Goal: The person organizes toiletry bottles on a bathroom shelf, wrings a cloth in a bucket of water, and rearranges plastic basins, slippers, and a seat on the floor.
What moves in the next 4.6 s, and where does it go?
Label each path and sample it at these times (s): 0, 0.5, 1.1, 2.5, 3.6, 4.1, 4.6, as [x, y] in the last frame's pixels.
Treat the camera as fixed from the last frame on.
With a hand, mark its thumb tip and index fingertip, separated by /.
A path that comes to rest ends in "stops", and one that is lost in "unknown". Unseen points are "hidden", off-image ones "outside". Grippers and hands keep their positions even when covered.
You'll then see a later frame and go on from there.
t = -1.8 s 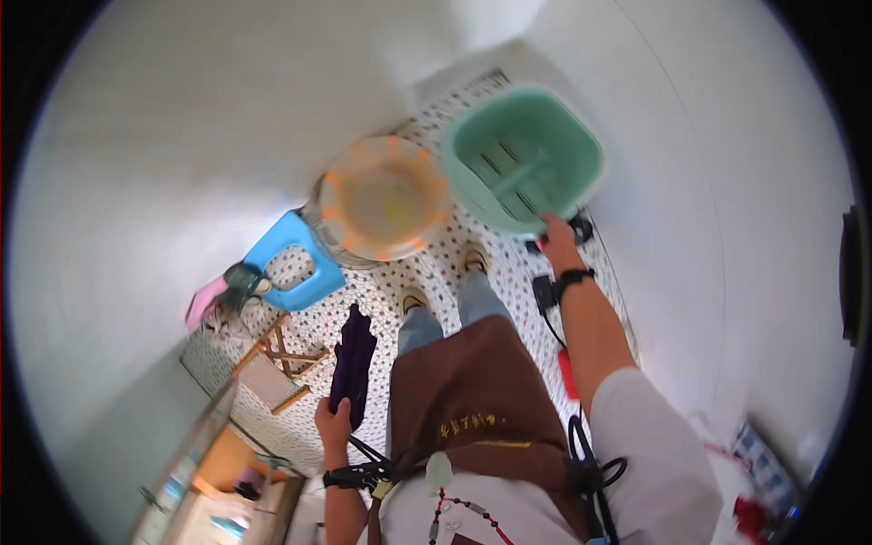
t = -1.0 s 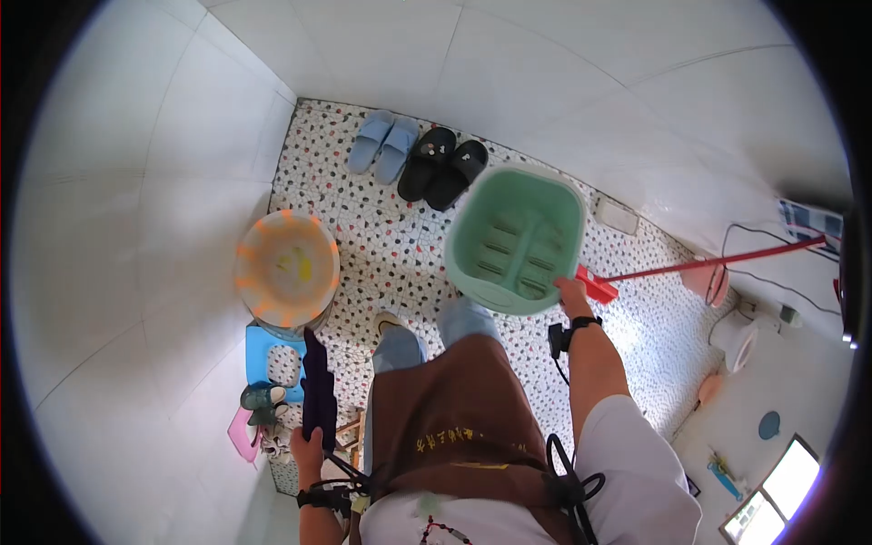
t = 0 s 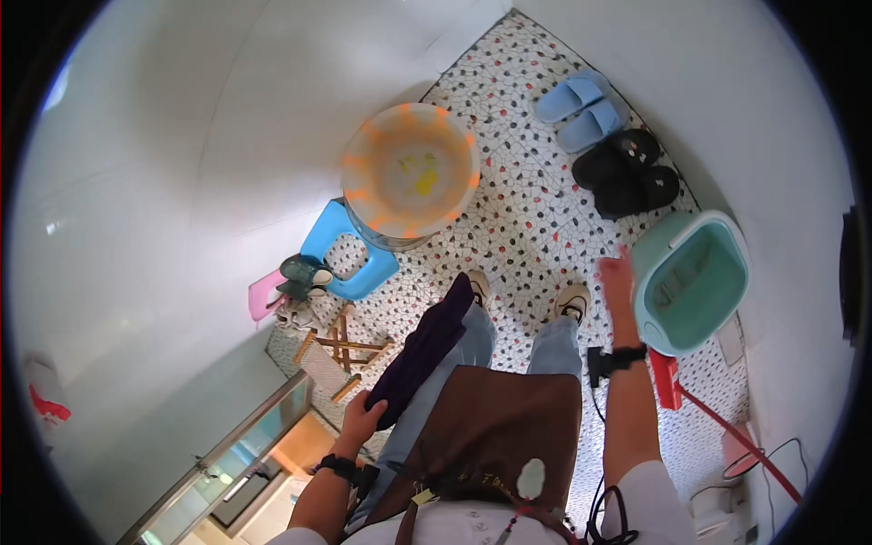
orange-patterned basin stacked with a metal basin: [410, 172] [406, 171] [421, 208] [719, 316] [735, 287] stops
dark purple cloth: [421, 349] [368, 383] [385, 368] [500, 353] [413, 364] [260, 371] [250, 377]
left hand: [384, 403]/[378, 401] [360, 418]/[359, 418] [362, 407]/[361, 410] [465, 398]/[448, 391] [403, 392]/[396, 383] [267, 391]/[277, 388] [237, 417]/[247, 409]
right hand: [602, 266]/[619, 249] [444, 217]/[450, 214] [487, 242]/[491, 239] [731, 363]/[731, 349] [706, 417]/[717, 406] [448, 351]/[452, 318] [271, 363]/[281, 364]

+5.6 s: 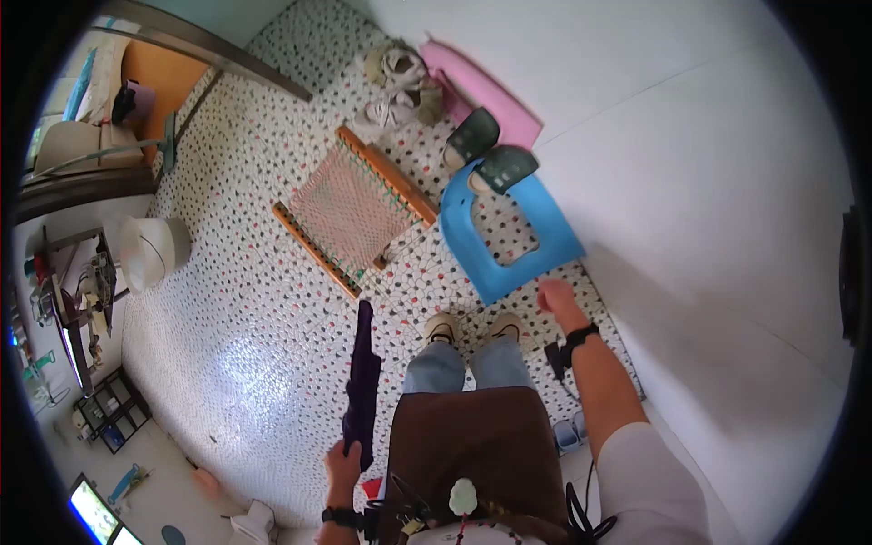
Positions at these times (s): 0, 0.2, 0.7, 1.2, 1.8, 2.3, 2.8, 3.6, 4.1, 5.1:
dark purple cloth: [361, 387] [382, 429] [388, 403] [389, 402] [388, 396] [399, 397] [452, 405] [350, 332] [302, 342] [384, 361]
dark green slipper: [503, 170] [503, 170] [509, 163] [514, 167] [515, 263] [553, 388] [602, 423] [611, 405] stops
dark green slipper: [470, 138] [470, 138] [470, 138] [468, 145] [453, 187] [453, 187] [453, 187] [453, 187] [450, 185] [622, 391]
left hand: [356, 443]/[351, 448] [369, 453]/[367, 460] [375, 447]/[375, 445] [377, 438]/[379, 438] [370, 437]/[368, 441] [369, 416]/[361, 422] [425, 441]/[419, 438] [309, 377]/[301, 371] [281, 375]/[280, 378] [358, 398]/[344, 388]
right hand: [535, 289]/[540, 300] [500, 208]/[490, 221] [485, 158]/[458, 159] [481, 162]/[477, 160] [524, 282]/[514, 285] [567, 401]/[564, 401] [615, 432]/[615, 427] [489, 293]/[492, 287] [457, 210]/[465, 215] [606, 391]/[600, 394]

